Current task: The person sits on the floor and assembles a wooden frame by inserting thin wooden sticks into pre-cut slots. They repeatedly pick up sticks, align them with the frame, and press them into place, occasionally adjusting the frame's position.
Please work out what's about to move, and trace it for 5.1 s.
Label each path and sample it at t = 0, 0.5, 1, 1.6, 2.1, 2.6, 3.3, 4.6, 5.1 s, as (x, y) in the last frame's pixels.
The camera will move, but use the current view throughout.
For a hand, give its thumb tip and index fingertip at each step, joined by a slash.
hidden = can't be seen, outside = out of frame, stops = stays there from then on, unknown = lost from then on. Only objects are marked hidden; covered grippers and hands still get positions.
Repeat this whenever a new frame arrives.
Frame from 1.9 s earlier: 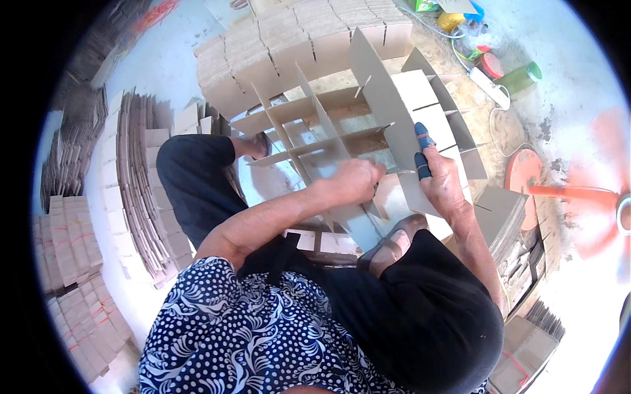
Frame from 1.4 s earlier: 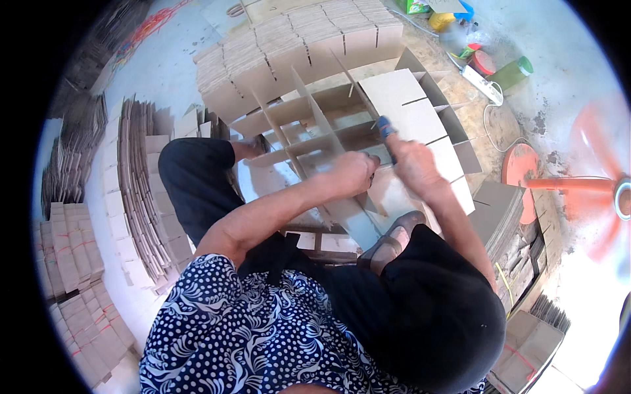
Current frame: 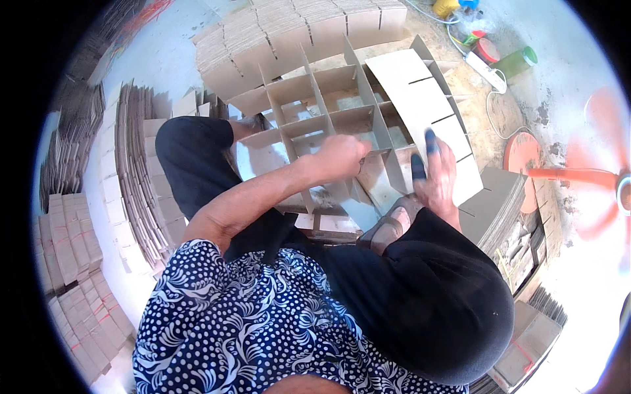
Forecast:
cardboard divider grid: (335, 123) (348, 118) (353, 116) (359, 113) (380, 124) (358, 149) (145, 190) hidden hidden
short slotted cardboard strip: (424, 118) (456, 111) (464, 101) (421, 115) hidden hidden hidden hidden hidden
short slotted cardboard strip: hidden hidden hidden hidden hidden hidden (490, 198) (426, 20) (456, 52)
long slotted cardboard strip: hidden hidden hidden hidden hidden hidden hidden (329, 52) (366, 59)
left hand: (354, 161)/(356, 156) (354, 153)/(363, 140) (391, 134)/(400, 122) (399, 157)/(401, 152) (279, 207)/(312, 179) (325, 142)/(333, 140) (150, 175)/(145, 168) (374, 39)/(378, 37) (422, 67)/(426, 65)
right hand: (422, 159)/(426, 133) (474, 175)/(479, 144) (487, 161)/(495, 128) (435, 163)/(428, 143) (387, 100)/(390, 85) (472, 252)/(481, 245) (337, 169)/(339, 157) (434, 62)/(449, 30) (460, 103)/(472, 71)

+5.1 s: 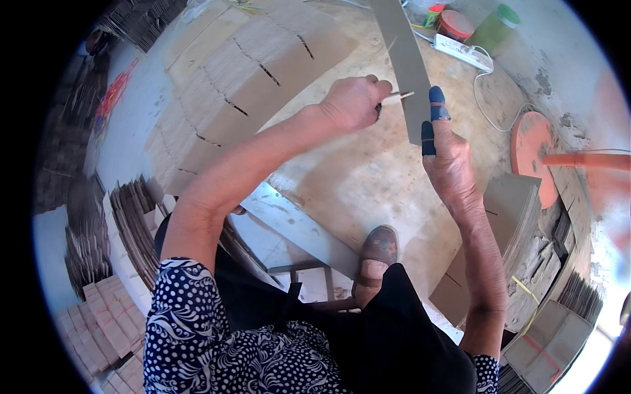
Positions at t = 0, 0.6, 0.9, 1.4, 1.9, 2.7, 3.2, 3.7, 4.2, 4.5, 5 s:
short slotted cardboard strip: (408, 69) (394, 85) (391, 95) (388, 90) (365, 72) (410, 103) (389, 120) (394, 119) (398, 121) (382, 127) (461, 93)
long slotted cardboard strip: (301, 123) (304, 159) (315, 168) (289, 170) (294, 189) (323, 182) (304, 184) (314, 194) (324, 212) (315, 219) (393, 177)
long slotted cardboard strip: hidden hidden hidden (262, 95) (269, 126) (305, 130) (311, 158) (311, 163) (318, 182) (319, 183) (374, 151)
long slotted cardboard strip: hidden hidden hidden hidden hidden hidden (260, 103) (283, 122) (291, 143) (305, 137) (334, 102)
left hand: (373, 101)/(378, 97) (375, 139)/(381, 132) (385, 147)/(377, 136) (273, 64)/(263, 43) (305, 91)/(303, 87) (353, 113)/(359, 108) (305, 62)/(295, 41) (287, 107)/(284, 100) (316, 119)/(321, 115) (332, 103)/(336, 102) (269, 216)/(286, 195)
right hand: (434, 141)/(438, 93) (425, 157)/(421, 115) (412, 166)/(414, 147) (407, 109)/(407, 80) (414, 142)/(404, 77) (433, 161)/(434, 114) (416, 149)/(413, 111) (418, 152)/(414, 102) (427, 166)/(416, 113) (406, 161)/(397, 113) (480, 97)/(476, 83)

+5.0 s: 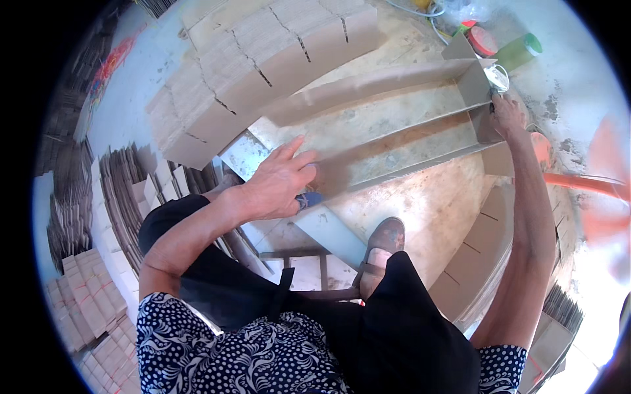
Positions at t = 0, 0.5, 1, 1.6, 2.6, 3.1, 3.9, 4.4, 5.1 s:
short slotted cardboard strip: (480, 103) (494, 116) (494, 116) (494, 116) (494, 116) (494, 116) (494, 116) hidden hidden
long slotted cardboard strip: (404, 171) (419, 180) (429, 186) hidden hidden hidden hidden hidden hidden
cardboard divider grid: (404, 128) (408, 139) (411, 144) (425, 148) (402, 150) (396, 140) (404, 150) (367, 160) (342, 169)
short slotted cardboard strip: hidden (491, 242) (535, 253) (394, 155) (367, 150) (356, 145) (346, 159) (298, 180) (291, 172)
short slotted cardboard strip: hidden hidden hidden hidden hidden (488, 255) (494, 244) (491, 197) (359, 172)
left hand: (288, 193)/(309, 173) (333, 215)/(334, 198) (354, 208)/(359, 203) (344, 206)/(348, 201) (333, 155)/(332, 137) (300, 119)/(305, 115) (384, 192)/(381, 180) (339, 219)/(338, 213) (347, 223)/(348, 215)
right hand: (496, 110)/(493, 97) (478, 289)/(496, 285) (483, 296)/(507, 288) (434, 195)/(446, 159) (407, 218)/(406, 179) (391, 217)/(387, 188) (479, 270)/(498, 260) (489, 253)/(515, 236) (428, 186)/(420, 153)

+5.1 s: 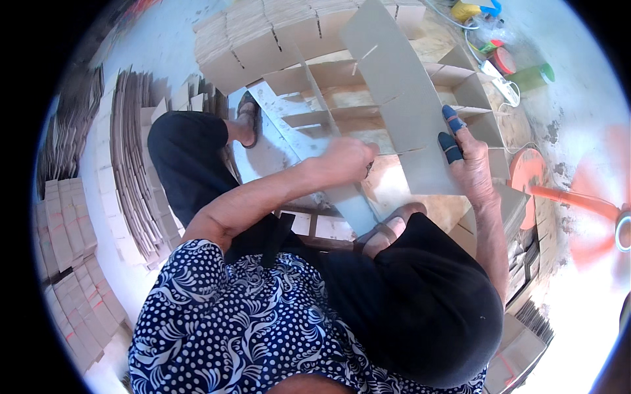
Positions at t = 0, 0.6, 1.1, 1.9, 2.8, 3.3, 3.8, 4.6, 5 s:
cardboard divider grid: (370, 116) (389, 118) (393, 116) (354, 126) (336, 131) (337, 130) (343, 129) (340, 136) (344, 127)
short slotted cardboard strip: (402, 98) (377, 115) (379, 116) hidden hidden hidden hidden hidden hidden
short slotted cardboard strip: hidden hidden (483, 222) (472, 119) (399, 107) (395, 116) (367, 108) (367, 119) (365, 108)
short slotted cardboard strip: hidden hidden hidden (429, 116) (447, 93) (447, 93) (447, 93) (447, 93) (444, 127)
left hand: (362, 166)/(364, 160) (360, 164)/(364, 157) (404, 155)/(406, 151) (358, 176)/(360, 170) (360, 178)/(364, 174) (352, 179)/(360, 170) (353, 176)/(356, 169) (349, 190)/(353, 185) (366, 166)/(373, 157)
right hand: (446, 139)/(445, 108) (405, 152)/(397, 135) (474, 262)/(483, 260) (504, 147)/(499, 141) (440, 132)/(433, 106) (431, 130)/(418, 103) (393, 160)/(389, 132) (389, 169)/(381, 138) (477, 154)/(487, 142)

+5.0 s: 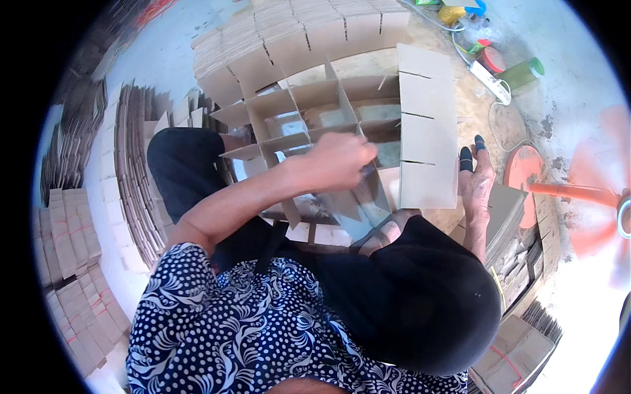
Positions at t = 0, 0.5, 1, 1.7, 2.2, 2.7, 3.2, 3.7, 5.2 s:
cardboard divider grid: (330, 133) (358, 129) (352, 134) (335, 133) (333, 134) (350, 128) (365, 170) (312, 39) hidden
short slotted cardboard strip: (428, 126) (489, 153) (503, 208) (433, 111) (420, 116) (410, 120) hidden hidden hidden
short slotted cardboard strip: hidden hidden hidden hidden hidden hidden (485, 221) (496, 221) (435, 15)
left hand: (354, 169)/(360, 160) (411, 178)/(417, 170) (381, 178)/(383, 172) (380, 180)/(383, 174) (383, 178)/(386, 172) (368, 187)/(382, 175) (309, 170)/(332, 152) (235, 59)/(249, 35) (350, 20)/(350, 12)
right hand: (466, 151)/(475, 138) (506, 192)/(509, 188) (502, 239)/(500, 238) (468, 142)/(466, 111) (457, 152)/(450, 124) (428, 143)/(426, 129) (397, 202)/(398, 188) (460, 264)/(479, 257) (444, 71)/(461, 40)

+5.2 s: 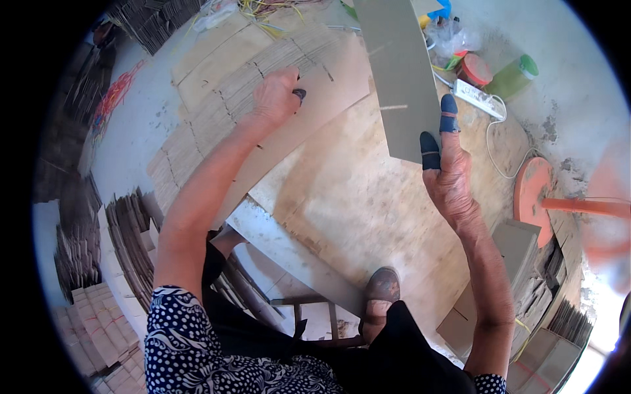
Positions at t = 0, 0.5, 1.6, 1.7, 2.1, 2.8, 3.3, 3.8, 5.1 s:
short slotted cardboard strip: (399, 74) (377, 88) (408, 157) (412, 159) (409, 157) (431, 176) (429, 171) (448, 173) (426, 203)
long slotted cardboard strip: (291, 123) (279, 161) (309, 241) (313, 244) (312, 237) (325, 259) (326, 259) (337, 278) (323, 256)
long slotted cardboard strip: hidden hidden hidden hidden hidden hidden (285, 121) (273, 138) (332, 233)
left hand: (295, 95)/(292, 85) (327, 126)/(334, 120) (382, 211)/(389, 203) (382, 215)/(391, 207) (385, 206)/(391, 199) (410, 225)/(411, 216) (291, 95)/(285, 74) (282, 109)/(285, 105) (277, 93)/(268, 83)
right hand: (428, 148)/(444, 101) (412, 159)/(421, 99) (431, 224)/(436, 187) (434, 229)/(440, 193) (435, 229)/(439, 190) (441, 241)/(443, 214) (436, 197)/(438, 169) (459, 243)/(481, 184) (440, 229)/(447, 186)

